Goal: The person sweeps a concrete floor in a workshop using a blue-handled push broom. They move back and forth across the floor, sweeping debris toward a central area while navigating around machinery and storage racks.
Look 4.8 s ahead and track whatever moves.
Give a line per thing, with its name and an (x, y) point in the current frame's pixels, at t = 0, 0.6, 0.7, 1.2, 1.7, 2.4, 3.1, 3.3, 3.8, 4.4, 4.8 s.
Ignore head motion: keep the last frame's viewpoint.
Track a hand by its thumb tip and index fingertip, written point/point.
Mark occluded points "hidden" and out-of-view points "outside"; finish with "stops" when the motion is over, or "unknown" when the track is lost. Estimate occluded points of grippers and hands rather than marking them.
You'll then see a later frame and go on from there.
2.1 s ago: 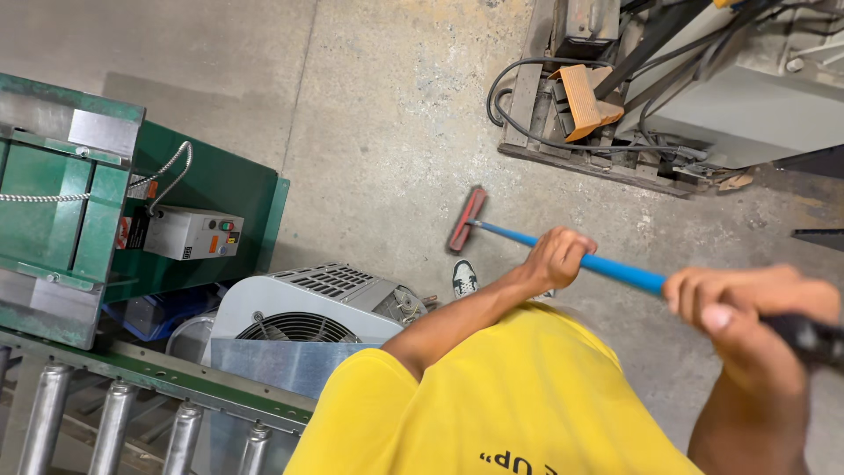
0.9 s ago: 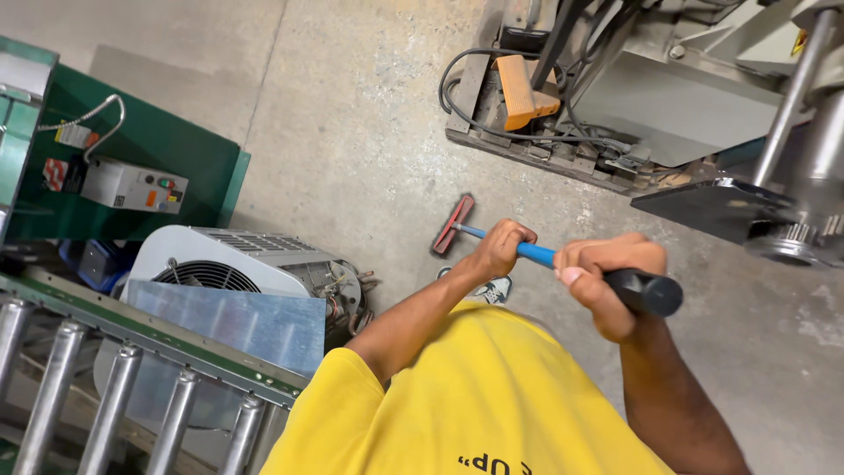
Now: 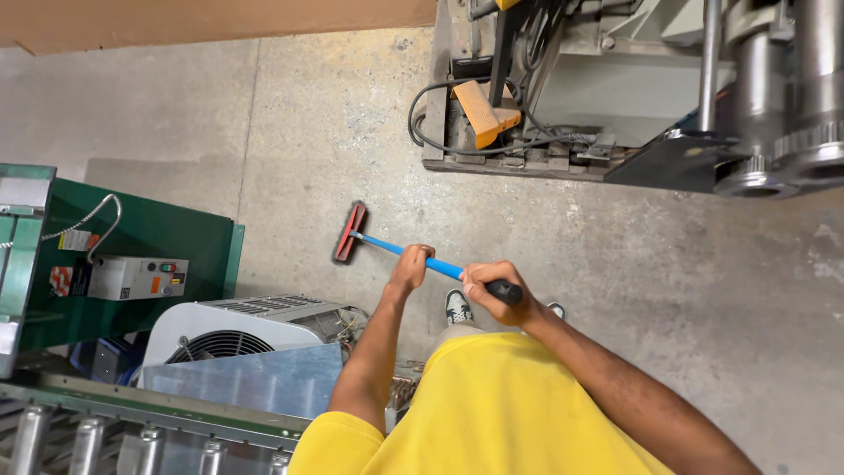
blue-handled push broom: (394, 249) (573, 261) (580, 262) (504, 230) (552, 259) (529, 275) (693, 296) (728, 303) (571, 318) (630, 304) (567, 306)
left hand: (429, 248)/(429, 265) (587, 252)/(590, 273) (592, 250)/(591, 271) (525, 236)/(523, 252) (595, 266)/(598, 291) (565, 285)/(553, 299) (687, 278)/(688, 276) (725, 279)/(723, 291) (581, 307)/(576, 322) (655, 284)/(655, 306) (604, 286)/(604, 297)
right hand: (462, 285)/(488, 302) (709, 299)/(759, 327) (726, 306)/(774, 333) (602, 288)/(623, 311) (715, 339)/(723, 357) (697, 383)/(718, 403) outside outside (762, 392)/(790, 403) outside (804, 385)/(843, 394)

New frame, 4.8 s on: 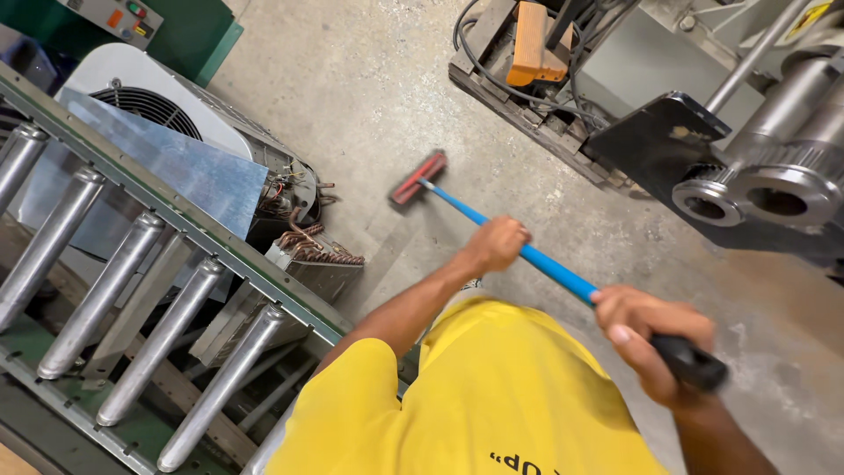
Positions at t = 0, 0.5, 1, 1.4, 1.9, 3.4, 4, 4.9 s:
blue-handled push broom: (479, 219) (435, 217) (562, 301) (623, 343) (538, 307) (555, 277) (665, 375) (635, 300)
left hand: (527, 239)/(522, 250) (473, 222)/(465, 236) (584, 277)/(585, 279) (639, 309)/(640, 308) (558, 293)/(544, 301) (576, 286)/(561, 288) (692, 376)/(692, 371) (661, 313)/(646, 318)
right hand: (613, 329)/(638, 354) (535, 291)/(557, 314) (733, 415)/(772, 451) outside (670, 407)/(669, 423) (686, 401)/(683, 425) outside (758, 441)/(751, 452)

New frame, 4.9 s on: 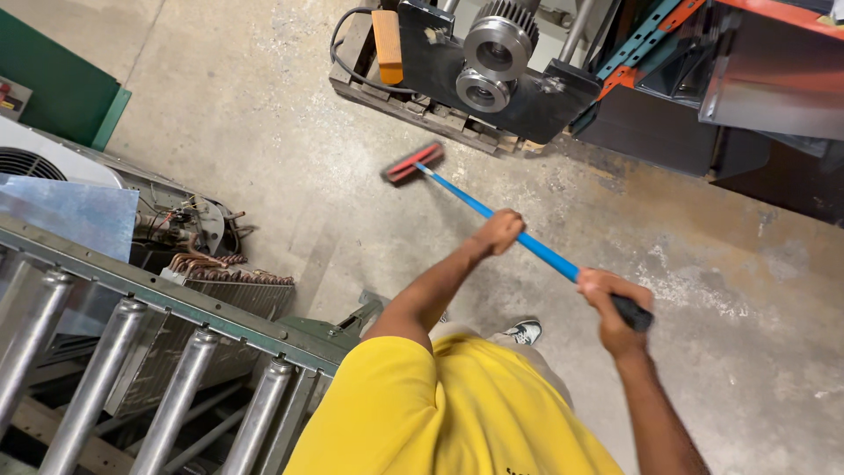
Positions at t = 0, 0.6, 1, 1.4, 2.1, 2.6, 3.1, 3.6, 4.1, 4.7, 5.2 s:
blue-handled push broom: (483, 210) (578, 267) (517, 287) (577, 295) (592, 341) (479, 326) (666, 343) (738, 367) (597, 300) (750, 352) (713, 309)
left hand: (522, 222)/(517, 234) (620, 286)/(604, 296) (538, 292)/(528, 304) (598, 286)/(596, 292) (622, 349)/(610, 360) (499, 318)/(492, 331) (664, 308)/(672, 310) (720, 334)/(711, 344) (605, 296)/(592, 305) (772, 336)/(767, 349) (723, 296)/(708, 312)
right hand: (585, 285)/(585, 298) (741, 380)/(747, 412) (677, 384)/(671, 394) (753, 361)/(756, 375) outside (613, 418)/(633, 433) outside outside (727, 389)/(738, 408) outside outside

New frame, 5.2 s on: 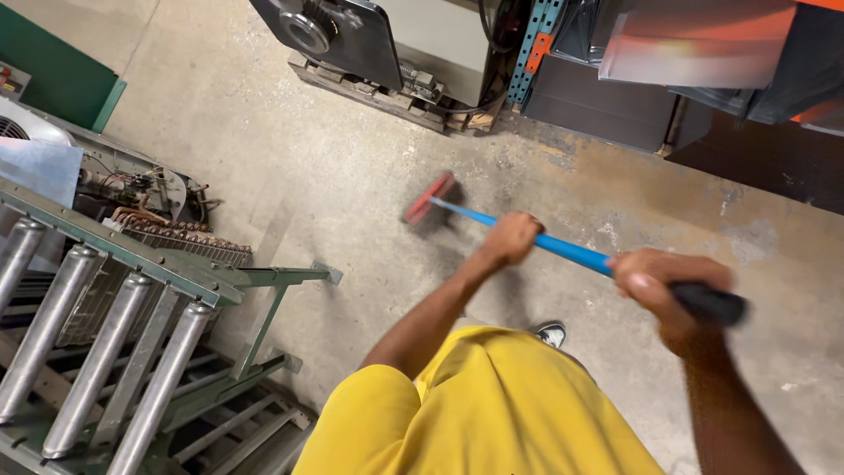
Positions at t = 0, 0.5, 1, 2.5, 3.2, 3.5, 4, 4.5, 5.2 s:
blue-handled push broom: (487, 220) (458, 184) (615, 245) (654, 237) (534, 263) (535, 270) (731, 307) (774, 360) (564, 334)
left hand: (541, 225)/(539, 245) (490, 193)/(490, 206) (663, 235)/(660, 261) (716, 235)/(712, 258) (567, 274)/(558, 295) (561, 266)/(557, 284) (756, 284)/(762, 285) (803, 347)/(790, 368) (585, 317)/(580, 329)
right hand: (632, 278)/(628, 300) (532, 238)/(536, 252) (791, 270)/(785, 286) outside (706, 362)/(702, 378) (686, 320)/(697, 346) outside outside (737, 391)/(741, 411)

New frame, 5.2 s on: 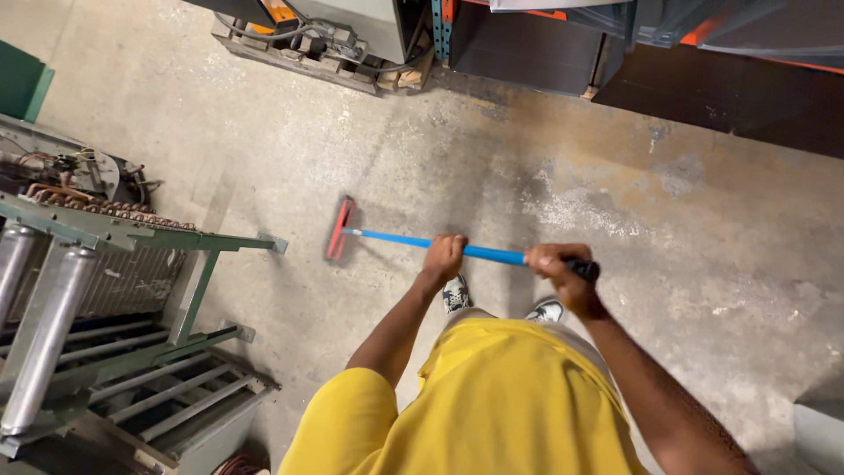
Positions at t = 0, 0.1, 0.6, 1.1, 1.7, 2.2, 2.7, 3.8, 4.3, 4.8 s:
blue-handled push broom: (423, 243) (443, 241) (640, 250) (566, 220) (599, 214) (710, 240) (594, 197) (819, 253) (672, 221) (727, 222)
left hand: (462, 235)/(464, 249) (484, 227)/(487, 243) (671, 214)/(685, 234) (596, 213)/(595, 217) (638, 200)/(636, 221) (771, 219)/(764, 233) (613, 190)/(603, 209) outside/(841, 251) (693, 221)/(674, 236) (746, 220)/(750, 213)
right hand: (539, 259)/(549, 279) (575, 245)/(582, 265) (824, 208)/outside (779, 255)/(758, 259) (832, 218)/(834, 256) outside (806, 230)/(786, 249) outside outside outside

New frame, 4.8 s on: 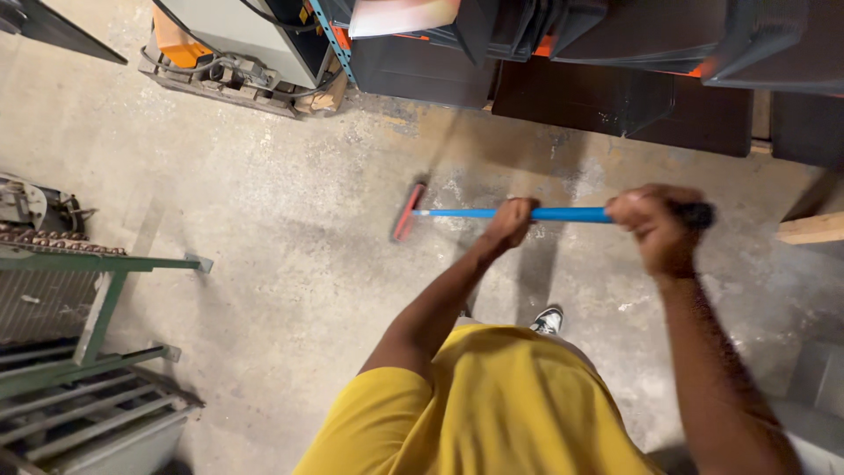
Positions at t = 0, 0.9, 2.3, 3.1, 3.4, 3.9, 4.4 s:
blue-handled push broom: (487, 214) (557, 230) (524, 305) (738, 313) (641, 317) (581, 318) (703, 319)
left hand: (533, 212)/(539, 206) (598, 225)/(589, 228) (571, 293)/(564, 311) (774, 278)/(772, 294) (684, 300)/(668, 309) (627, 303)/(622, 312) (780, 315)/(766, 332)
right hand: (636, 199)/(626, 213) (782, 239)/(774, 251) (705, 343)/(705, 359) outside outside (767, 333)/(766, 349) outside

